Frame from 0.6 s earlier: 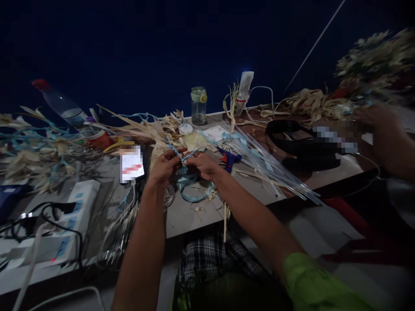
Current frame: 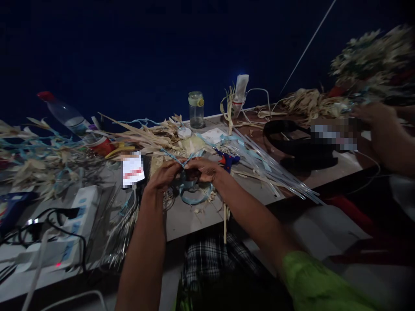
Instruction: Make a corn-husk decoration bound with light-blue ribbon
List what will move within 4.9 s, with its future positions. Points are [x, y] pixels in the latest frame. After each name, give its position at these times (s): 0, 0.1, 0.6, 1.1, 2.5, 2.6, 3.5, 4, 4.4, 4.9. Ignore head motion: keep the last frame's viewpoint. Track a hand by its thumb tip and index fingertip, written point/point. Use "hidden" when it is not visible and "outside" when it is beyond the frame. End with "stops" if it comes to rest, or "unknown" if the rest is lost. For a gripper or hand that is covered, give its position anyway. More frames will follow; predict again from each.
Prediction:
ribbon-wrapped corn-husk flower sprig: [180, 162] [179, 161] [180, 158] [179, 158] [178, 152] [178, 151] [177, 151] [183, 151] stops
right hand: [185, 169]/[192, 167] [185, 169]/[193, 166] [186, 166]/[188, 166] [187, 164]/[188, 164] [186, 162]/[183, 163] [185, 163]/[183, 163] [184, 161]/[188, 164] [185, 160]/[190, 161] [188, 155]/[195, 157] [188, 154]/[195, 157]

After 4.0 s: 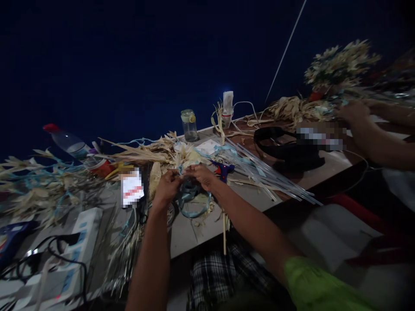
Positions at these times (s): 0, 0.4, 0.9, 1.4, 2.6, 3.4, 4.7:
ribbon-wrapped corn-husk flower sprig: [180, 166] [181, 169] [182, 168] [178, 167] [161, 158] [177, 166] [196, 170]
long light-blue ribbon: [185, 192] [188, 189] [189, 189] [186, 187] [194, 150] [185, 184] [187, 160]
left hand: [186, 177]/[183, 175] [187, 176]/[182, 178] [188, 176]/[182, 178] [181, 174]/[179, 174] [163, 171]/[159, 170] [179, 172]/[178, 173] [194, 183]/[194, 185]
right hand: [182, 174]/[187, 174] [185, 169]/[192, 170] [185, 168]/[192, 170] [188, 170]/[187, 170] [210, 132]/[210, 126] [185, 178]/[190, 181] [179, 136]/[181, 136]

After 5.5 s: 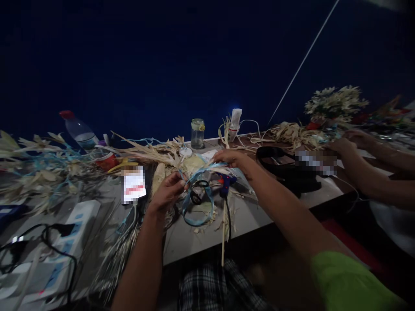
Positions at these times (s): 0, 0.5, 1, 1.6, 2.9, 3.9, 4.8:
ribbon-wrapped corn-husk flower sprig: [183, 175] [180, 179] [185, 182] [159, 185] [174, 167] [172, 173] [181, 167]
long light-blue ribbon: [201, 170] [204, 157] [214, 162] [187, 168] [187, 191] [188, 190] [192, 192]
left hand: [185, 182]/[184, 181] [179, 188]/[179, 187] [183, 192]/[182, 192] [158, 194]/[158, 192] [176, 180]/[176, 172] [175, 183]/[172, 179] [183, 176]/[181, 166]
right hand: [210, 160]/[213, 159] [218, 136]/[213, 131] [236, 140]/[234, 135] [211, 148]/[209, 148] [181, 172]/[174, 171] [184, 180]/[183, 183] [184, 171]/[178, 169]

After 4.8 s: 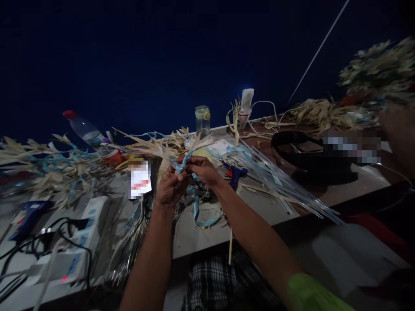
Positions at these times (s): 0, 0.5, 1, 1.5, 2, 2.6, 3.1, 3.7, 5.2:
left hand: [183, 174]/[182, 162] [183, 168]/[183, 163] [178, 166]/[175, 165] [174, 165]/[171, 166] [176, 165]/[173, 167] [182, 168]/[181, 164] [182, 172]/[182, 166] stops
right hand: [185, 167]/[179, 165] [185, 164]/[182, 164] [186, 168]/[182, 167] [182, 173]/[180, 174] [179, 168]/[181, 169] [184, 167]/[185, 168] [183, 171]/[183, 172] [180, 173]/[188, 173] [185, 167]/[185, 171]

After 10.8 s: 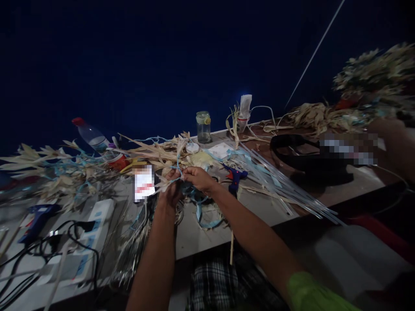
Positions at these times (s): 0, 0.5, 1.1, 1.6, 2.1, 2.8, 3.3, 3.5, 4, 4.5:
long light-blue ribbon: [196, 196] [196, 195] [197, 193] [196, 195] [197, 192] [196, 185] [204, 185] stops
blue hot glue gun with orange trigger: [237, 176] [237, 176] [237, 176] [237, 176] [237, 176] [237, 176] [237, 176] [233, 177] [246, 161] hidden
left hand: [183, 169]/[182, 171] [183, 171]/[183, 172] [186, 177]/[186, 168] [184, 170]/[180, 171] [189, 171]/[186, 173] stops
right hand: [181, 178]/[184, 179] [181, 179]/[185, 179] [186, 173]/[190, 172] [182, 174]/[183, 176] [188, 166]/[189, 168] [188, 165]/[191, 169] [241, 168]/[242, 177] [234, 174]/[241, 185] [243, 162]/[242, 165] unknown

